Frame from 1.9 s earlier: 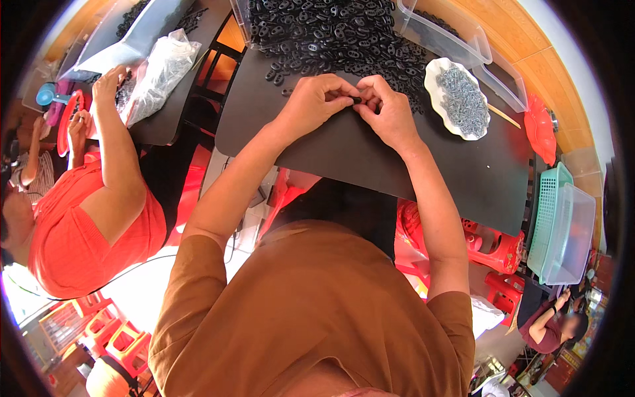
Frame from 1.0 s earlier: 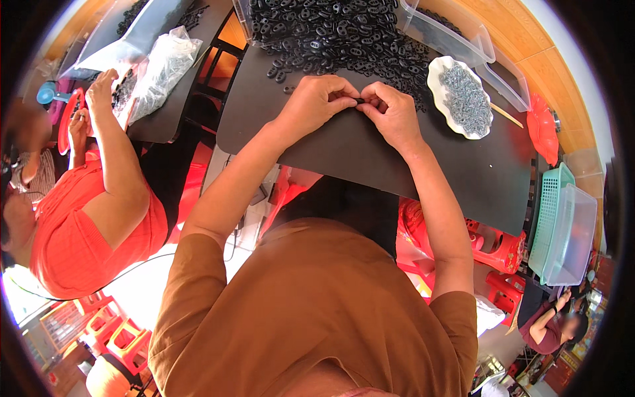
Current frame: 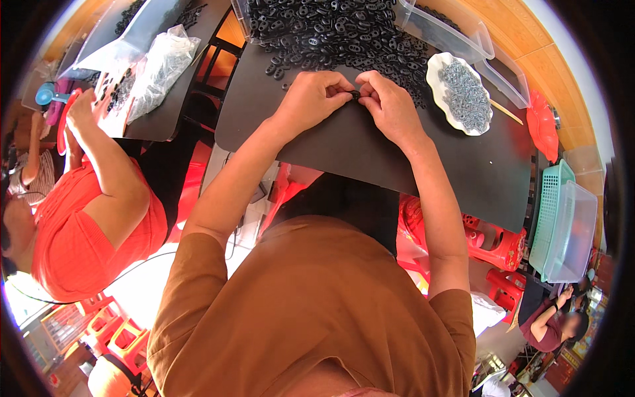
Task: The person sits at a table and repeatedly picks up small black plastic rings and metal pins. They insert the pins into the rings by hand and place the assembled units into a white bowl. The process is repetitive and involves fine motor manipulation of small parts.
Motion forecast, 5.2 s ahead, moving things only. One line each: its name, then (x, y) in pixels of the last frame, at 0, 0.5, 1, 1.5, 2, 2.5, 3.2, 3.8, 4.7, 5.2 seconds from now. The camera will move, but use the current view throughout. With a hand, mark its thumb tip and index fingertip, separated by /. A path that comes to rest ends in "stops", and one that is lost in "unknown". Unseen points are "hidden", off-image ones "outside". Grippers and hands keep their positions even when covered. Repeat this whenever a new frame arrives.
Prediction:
left hand: (347, 95)/(348, 88) (347, 94)/(347, 88) (347, 91)/(346, 86) (347, 94)/(348, 88) (347, 94)/(347, 87) (350, 94)/(350, 87) (350, 90)/(350, 84) (350, 91)/(347, 85) (357, 85)/(359, 81) (356, 83)/(358, 82)
right hand: (364, 97)/(362, 82) (363, 99)/(368, 93) (362, 96)/(365, 89) (361, 98)/(363, 88) (359, 97)/(359, 89) (361, 96)/(359, 88) (360, 92)/(361, 87) (360, 92)/(361, 88) (369, 83)/(366, 85) (366, 95)/(367, 91)

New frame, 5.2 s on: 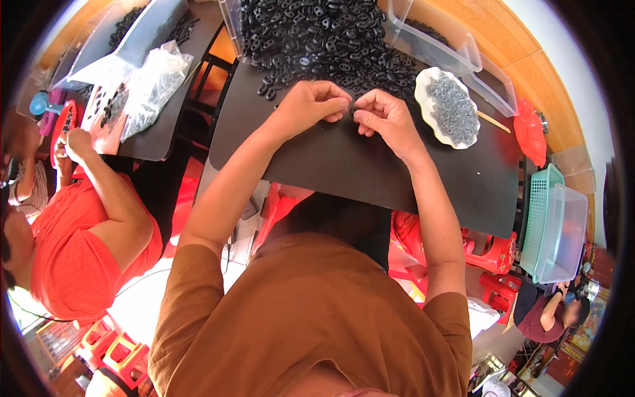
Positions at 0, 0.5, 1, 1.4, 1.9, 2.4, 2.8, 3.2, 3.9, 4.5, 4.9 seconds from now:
left hand: (346, 102)/(348, 101) (344, 105)/(347, 104) (363, 114)/(366, 103) (379, 122)/(378, 117) (367, 116)/(368, 109) (363, 106)/(366, 103) (373, 103)/(372, 98) (373, 103)/(374, 100) (374, 93)/(374, 99) (371, 92)/(373, 90) (370, 96)/(372, 86)
right hand: (356, 114)/(357, 110) (448, 26)/(457, 18) (445, 97)/(449, 89) (441, 101)/(444, 99) (448, 97)/(452, 99) (435, 94)/(433, 88) (392, 104)/(391, 98) (379, 109)/(383, 105) (425, 90)/(427, 87) (379, 94)/(379, 90) (383, 95)/(383, 95)

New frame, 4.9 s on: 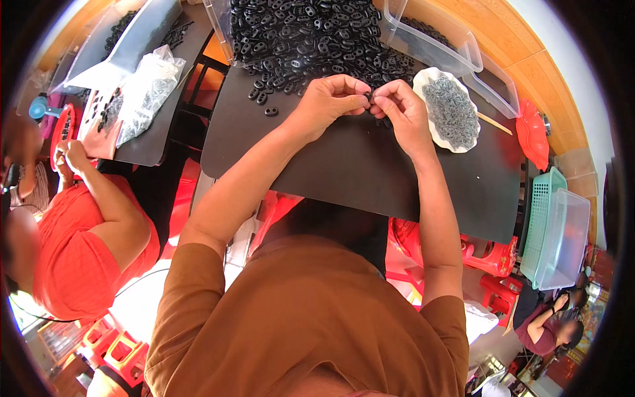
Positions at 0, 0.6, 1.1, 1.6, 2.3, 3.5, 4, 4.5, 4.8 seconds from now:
left hand: (364, 99)/(366, 89) (365, 94)/(370, 102) (363, 97)/(372, 105) (358, 92)/(362, 84) (362, 95)/(362, 92) (364, 97)/(363, 91) (363, 101)/(363, 98) (361, 91)/(361, 88) (361, 94)/(361, 92)

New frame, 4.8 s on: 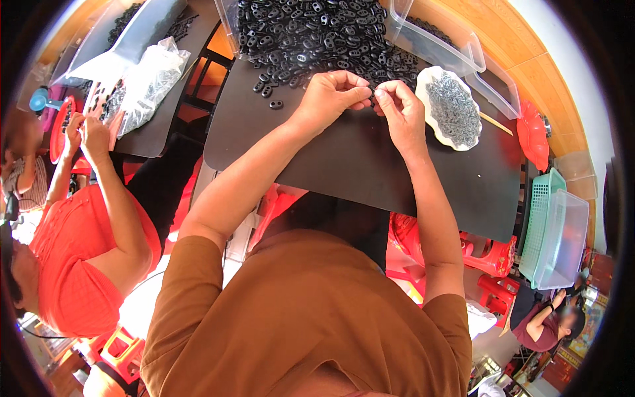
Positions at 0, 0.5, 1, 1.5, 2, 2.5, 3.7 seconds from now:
black plastic ring: (372, 88) (372, 87) (374, 91) hidden hidden hidden (359, 100)
black plastic ring: (276, 104) (276, 104) (276, 104) (276, 104) (313, 102) (349, 102) (351, 88)
left hand: (367, 90)/(367, 88) (369, 89)/(369, 88) (371, 93)/(371, 93) (371, 95)/(376, 94) (285, 111)/(288, 102) (344, 105)/(348, 97) (344, 90)/(348, 82)
right hand: (378, 90)/(376, 94) (381, 89)/(378, 91) (380, 89)/(379, 93) (377, 90)/(376, 91) (359, 106)/(357, 103) (359, 106)/(357, 101) (362, 104)/(363, 100)

